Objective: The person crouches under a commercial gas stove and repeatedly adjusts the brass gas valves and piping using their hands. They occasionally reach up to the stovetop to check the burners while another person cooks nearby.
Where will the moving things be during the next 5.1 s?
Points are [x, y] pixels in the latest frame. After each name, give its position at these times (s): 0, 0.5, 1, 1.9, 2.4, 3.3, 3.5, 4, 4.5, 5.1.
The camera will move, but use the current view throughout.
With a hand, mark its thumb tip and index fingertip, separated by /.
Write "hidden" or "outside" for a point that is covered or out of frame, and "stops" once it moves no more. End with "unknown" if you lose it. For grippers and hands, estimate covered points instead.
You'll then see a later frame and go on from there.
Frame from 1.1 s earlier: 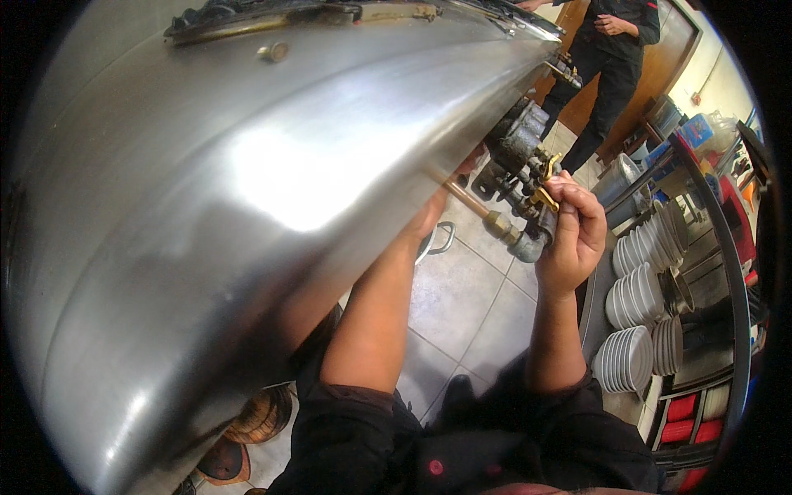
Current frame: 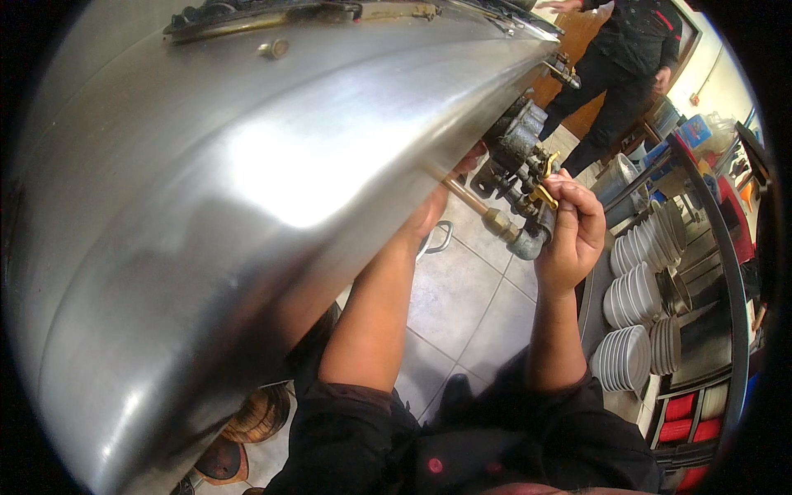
left hand: [441, 128]/[456, 118] [450, 157]/[457, 146] [457, 161]/[463, 152] [461, 158]/[465, 148] [459, 159]/[464, 150] [459, 158]/[463, 150] [456, 157]/[458, 150] [457, 135]/[461, 136] [464, 160]/[470, 144] [475, 157]/[476, 142]
right hand: [566, 200]/[561, 190] [563, 202]/[558, 193] [562, 204]/[558, 194] [562, 202]/[557, 188] [549, 205]/[541, 193] [553, 202]/[545, 193] stops

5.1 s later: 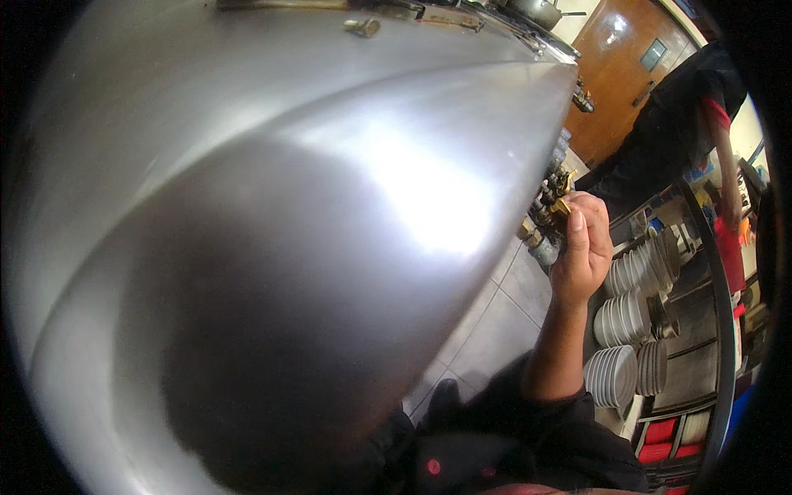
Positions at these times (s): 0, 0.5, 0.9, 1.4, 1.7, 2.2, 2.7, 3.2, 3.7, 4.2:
crumpled white paper: hidden hidden hidden hidden hidden hidden [524, 256] [508, 261] [503, 265] hidden
left hand: [504, 165]/[505, 151] [507, 168]/[504, 153] [493, 146]/[495, 135] [477, 141]/[494, 142] [462, 144]/[497, 148] [432, 142]/[461, 141] [471, 245]/[469, 244] [493, 251]/[491, 253] [473, 225]/[471, 230] [461, 165]/[458, 152]
right hand: [574, 216]/[564, 207] [576, 215]/[565, 207] [578, 216]/[566, 208] [576, 217]/[566, 209] [577, 217]/[566, 208] [590, 216]/[576, 205] [526, 261]/[520, 249] [502, 267]/[506, 254] [504, 273]/[499, 270] [576, 244]/[583, 219]

